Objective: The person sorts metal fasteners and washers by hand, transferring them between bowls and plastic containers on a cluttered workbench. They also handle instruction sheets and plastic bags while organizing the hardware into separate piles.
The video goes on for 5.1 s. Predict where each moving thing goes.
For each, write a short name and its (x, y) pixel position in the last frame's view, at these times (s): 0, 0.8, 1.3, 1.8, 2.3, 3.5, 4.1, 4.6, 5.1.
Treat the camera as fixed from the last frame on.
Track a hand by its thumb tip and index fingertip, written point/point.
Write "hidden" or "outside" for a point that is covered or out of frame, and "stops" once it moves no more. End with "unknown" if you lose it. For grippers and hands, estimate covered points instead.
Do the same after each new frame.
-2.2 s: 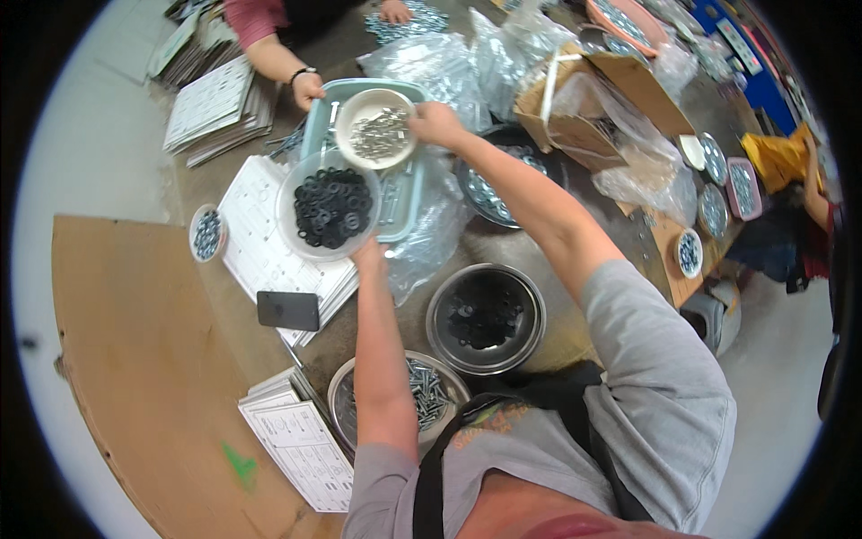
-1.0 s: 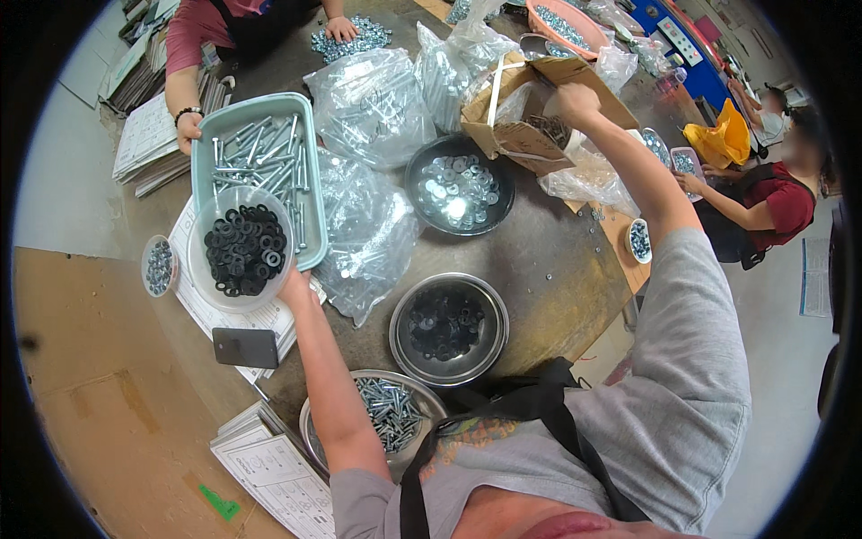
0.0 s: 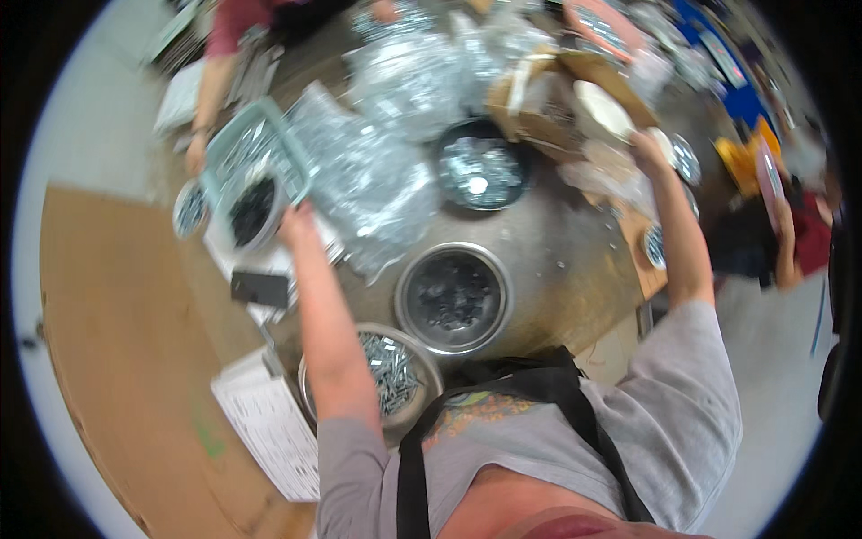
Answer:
small white bowl: (603, 112) (542, 129) (594, 125) (552, 239) (558, 256) stops
teal tray of long bolts: (253, 168) (250, 175) (250, 175) (250, 175) (250, 175) (250, 175) (252, 177) (270, 220) (359, 390)
clear plastic bowl of black washers: (253, 210) (249, 207) (249, 207) (249, 207) (249, 207) (249, 207) (277, 197) (293, 273) (381, 445)
small white bowl of nuts: (190, 208) (190, 208) (190, 208) (190, 208) (190, 208) (190, 208) (201, 187) (198, 214) (297, 388)
left hand: (290, 200)/(294, 197) (539, 165)/(532, 170) (546, 179)/(543, 181) (411, 410)/(429, 408) (336, 413)/(314, 407) (280, 360)/(277, 346) (212, 213)/(221, 215) (212, 244)/(223, 247) (296, 398)/(305, 403)
right hand: (627, 135)/(629, 141) (570, 107)/(572, 106) (606, 96)/(604, 93) (578, 230)/(583, 230) (496, 234)/(493, 232) (331, 195)/(337, 184) (277, 136)/(285, 135) (312, 174)/(323, 170) (404, 370)/(404, 361)

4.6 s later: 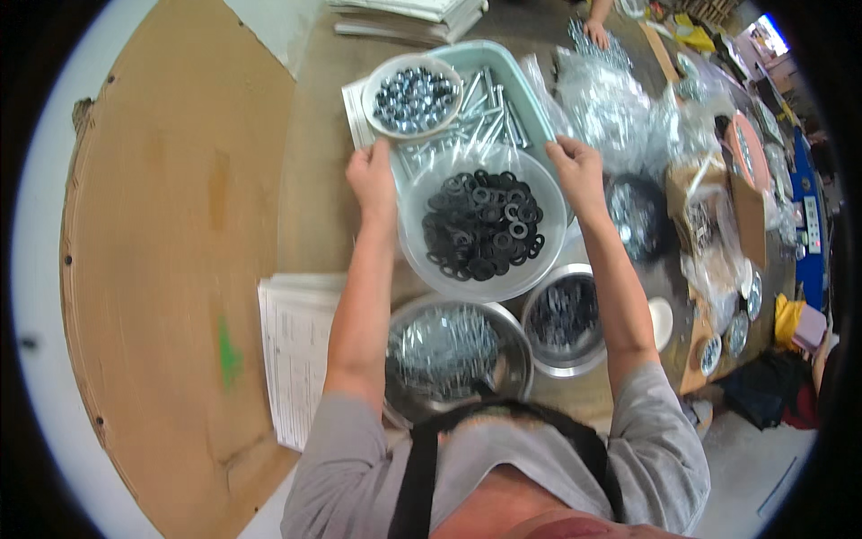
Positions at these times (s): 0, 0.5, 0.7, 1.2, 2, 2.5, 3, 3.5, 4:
teal tray of long bolts: (471, 155) (459, 373) (447, 378) (451, 368) stops
clear plastic bowl of black washers: (481, 222) (454, 432) (450, 436) (452, 427) (451, 418) (452, 431) (451, 386) (460, 389) (463, 396)
small white bowl of nuts: (412, 97) (421, 357) (410, 372) (415, 355) (418, 347) stops
medium steel bowl: (567, 319) (567, 319) (567, 319) (567, 319) (571, 321) (567, 292) (599, 299) (557, 356) (483, 402)
left hand: (380, 138)/(386, 149) (374, 348)/(376, 356) (378, 368)/(380, 371) (392, 358)/(392, 366) (386, 365)/(385, 367) (415, 440)/(419, 436) (427, 404)/(427, 395) (440, 407)/(436, 395) (455, 410)/(454, 397)
right hand: (550, 144)/(551, 146) (519, 367)/(516, 357) (505, 377)/(503, 370) (509, 369)/(511, 361) (552, 350)/(554, 347) (574, 324)/(574, 320) (609, 333)/(607, 329) (599, 375)/(594, 374) (556, 400)/(564, 380)

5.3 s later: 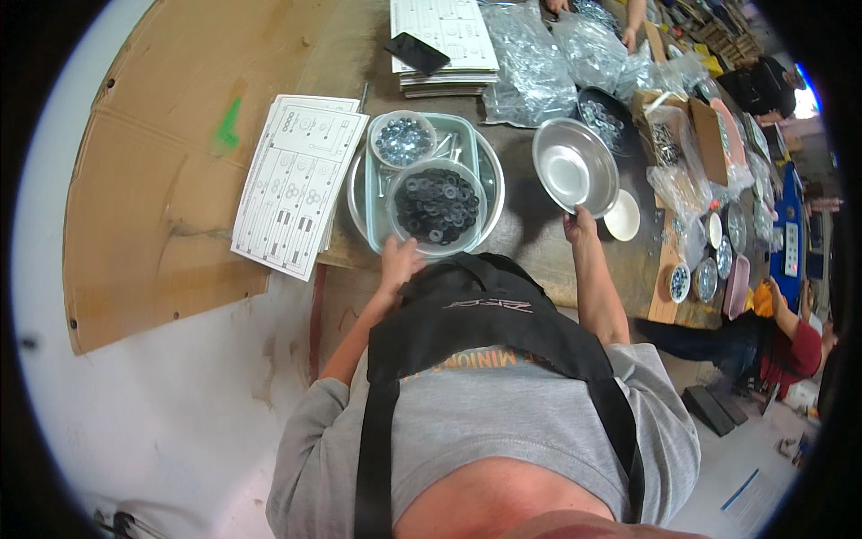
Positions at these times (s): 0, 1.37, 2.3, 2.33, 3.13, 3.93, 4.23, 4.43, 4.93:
large steel basin of bolts: (426, 186) (426, 186) (426, 186) (426, 186) (426, 186) (427, 196) stops
thick stack of instruction sheets: (443, 40) (442, 36) (434, 38) (430, 37) (352, 37) stops
black smartphone: (416, 53) (425, 70) (405, 58) (401, 56) (311, 53) (312, 43) stops
left hand: (411, 239)/(407, 234) (391, 101)/(414, 112) (376, 88)/(389, 93) (371, 86)/(384, 92) (291, 92)/(305, 92) (347, 234)/(343, 227) (357, 228)/(357, 234) (355, 231)/(355, 238) (362, 247)/(362, 259)
right hand: (575, 200)/(571, 200) (518, 66)/(506, 81) (473, 54)/(467, 66) (468, 55)/(463, 67) (376, 47)/(389, 55) (510, 196)/(507, 198) (502, 182)/(500, 189) (505, 159)/(506, 155) (485, 150)/(483, 164)

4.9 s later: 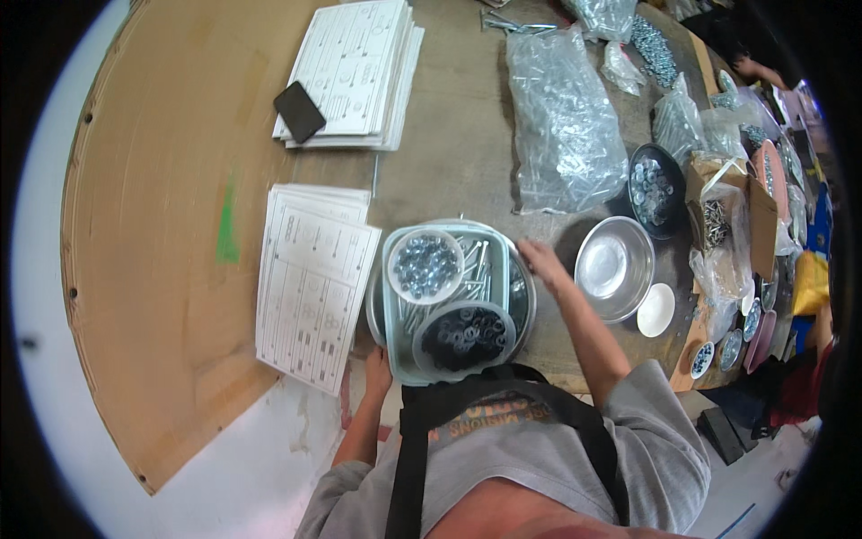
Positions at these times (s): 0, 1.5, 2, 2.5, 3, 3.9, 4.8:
teal tray of long bolts: (447, 302) (472, 286) (499, 329) (485, 320) (485, 320) (485, 320) (488, 303)
clear plastic bowl of black washers: (463, 338) (484, 325) (493, 365) (490, 363) (490, 363) (490, 363) (480, 345)
small white bowl of nuts: (426, 267) (462, 249) (523, 296) (509, 294) (509, 294) (509, 294) (514, 272)
large steel basin of bolts: (451, 296) (470, 284) (495, 321) (494, 321) (494, 321) (494, 321) (490, 299)
left hand: (387, 345)/(388, 352) (407, 336)/(405, 331) (426, 321)/(425, 319) (394, 180)/(388, 175) (379, 173)/(372, 157) (374, 161)/(366, 156) (415, 248)/(411, 233)
right hand: (519, 241)/(515, 252) (558, 229)/(551, 235) (596, 318)/(588, 311) (603, 278)/(601, 270) (475, 225)/(478, 225) (593, 331)/(596, 323) (562, 335)/(540, 327)

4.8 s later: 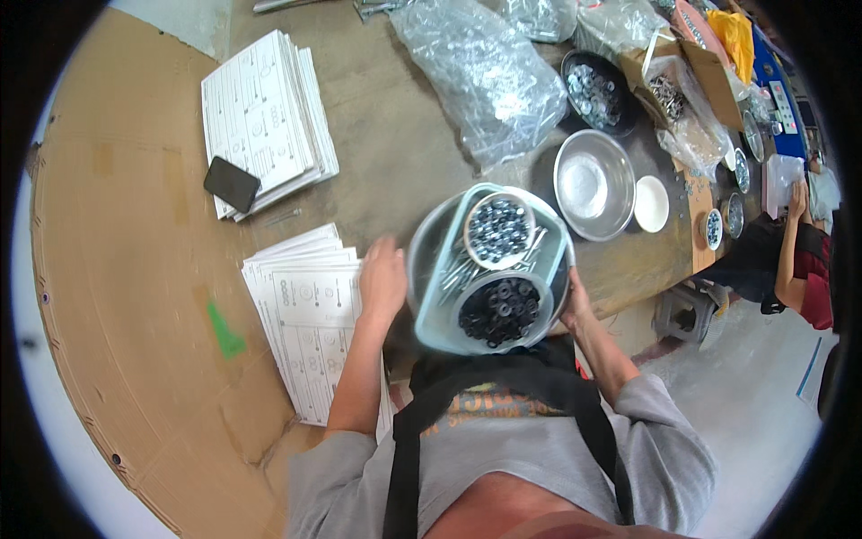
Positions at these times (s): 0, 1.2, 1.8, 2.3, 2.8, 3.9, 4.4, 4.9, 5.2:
small white bowl: (651, 203) (648, 202) (635, 148) (550, 61) (559, 220) (537, 278) stops
teal tray of long bolts: (490, 269) (398, 214) stops
clear plastic bowl of black washers: (501, 311) (413, 240) stops
small white bowl of nuts: (500, 230) (374, 166) stops
large steel basin of bolts: (490, 265) (426, 211) stops
medium steel bowl: (594, 185) (584, 186) (615, 132) (543, 72) (560, 220) (544, 253) (520, 272) stops
bunch of long silver bolts: (377, 8) (377, 8) (377, 8) (377, 8) (377, 8) (377, 8) (377, 8) (401, 4) (402, 10)
single silver bolt: hidden hidden hidden (557, 194) hidden (467, 86) hidden hidden hidden
left hand: (398, 253)/(388, 240) (544, 227)/(536, 221) (581, 171)/(572, 166) (507, 111)/(496, 106) (539, 270)/(535, 263) (515, 284)/(511, 273) (492, 313)/(472, 321) (387, 4)/(353, 0) (397, 3)/(386, 8)
right hand: (573, 266)/(549, 268) (645, 220)/(643, 214) (642, 144)/(640, 141) (589, 183)/(584, 182) (610, 162)/(609, 161) (472, 90)/(474, 83) (475, 25)/(496, 13) outside (410, 6)/outside

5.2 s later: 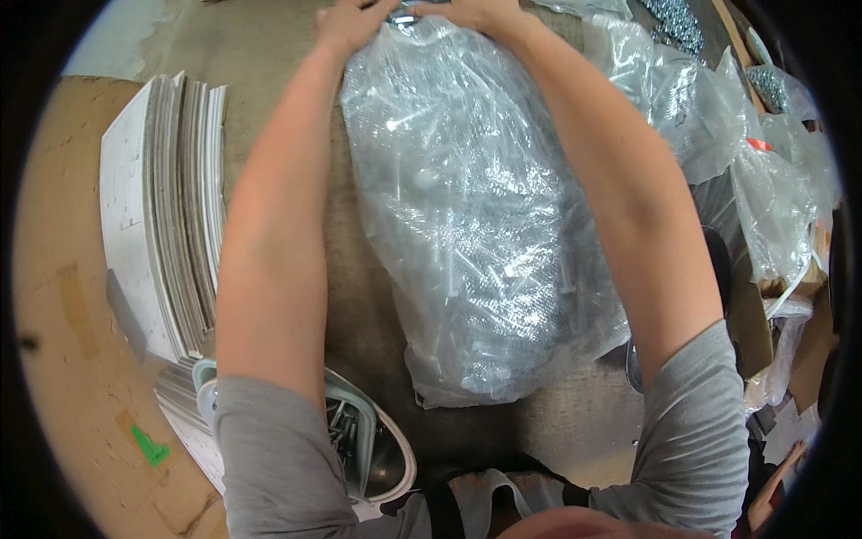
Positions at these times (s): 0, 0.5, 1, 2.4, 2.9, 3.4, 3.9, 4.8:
small white bowl: (451, 517) (451, 517) (451, 517) (451, 517) (444, 480) outside (437, 172) (459, 234)
medium steel bowl: (441, 494) (441, 494) (441, 494) (441, 494) (433, 463) (372, 505) (421, 179) (457, 263)
large clear plastic bag of bolts: (478, 209) (483, 265) (498, 382) (564, 424) (566, 427) (566, 427) (566, 427) (530, 429)
bunch of long silver bolts: (404, 13) (448, 100) (523, 321) (554, 457) (548, 426) (525, 460) (537, 477) hidden
left hand: (393, 1)/(381, 5) (436, 95)/(430, 116) (528, 343)/(466, 345) (485, 514)/(478, 511) (418, 482)/(417, 468) (342, 528)/(343, 510) (412, 242)/(421, 235) (492, 472)/(458, 436)
right hand: (407, 12)/outside (468, 97)/(463, 102) (579, 327)/(570, 324) (602, 466)/(617, 454) (558, 432)/(558, 431) (535, 449)/(532, 443) (639, 435)/(647, 416) (535, 469)/(520, 463)

